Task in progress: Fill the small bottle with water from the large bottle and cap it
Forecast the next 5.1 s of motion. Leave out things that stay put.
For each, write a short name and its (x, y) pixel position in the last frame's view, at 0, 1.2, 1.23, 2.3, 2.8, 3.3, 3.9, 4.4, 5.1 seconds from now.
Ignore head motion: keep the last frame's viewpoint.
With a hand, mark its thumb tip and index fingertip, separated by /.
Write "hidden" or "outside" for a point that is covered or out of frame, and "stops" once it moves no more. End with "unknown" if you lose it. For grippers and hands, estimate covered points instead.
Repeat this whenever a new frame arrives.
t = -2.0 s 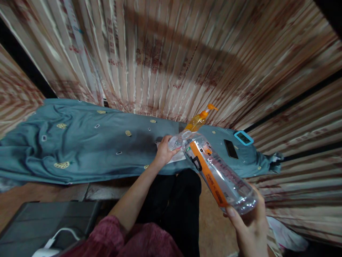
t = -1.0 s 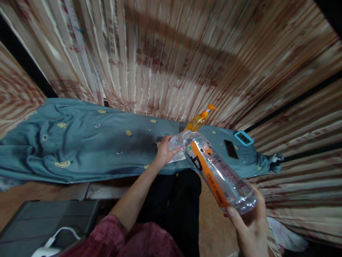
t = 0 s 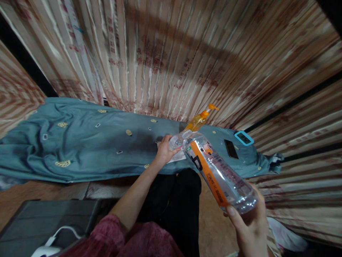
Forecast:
right hand: (226, 203)/(244, 184) (225, 202)/(245, 183) (225, 202)/(245, 183) (225, 203)/(244, 184) (224, 202)/(243, 184) (225, 202)/(243, 185) (224, 206)/(246, 186) (225, 207)/(247, 187) (222, 210)/(253, 192)

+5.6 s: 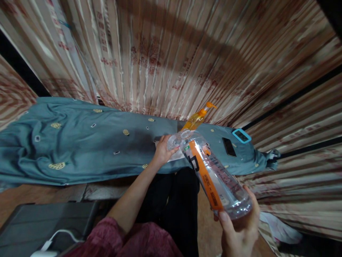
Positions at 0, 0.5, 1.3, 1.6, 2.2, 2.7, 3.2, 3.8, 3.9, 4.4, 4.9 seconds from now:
right hand: (218, 206)/(248, 189) (211, 206)/(246, 187) (213, 200)/(245, 186) (212, 199)/(242, 184) stops

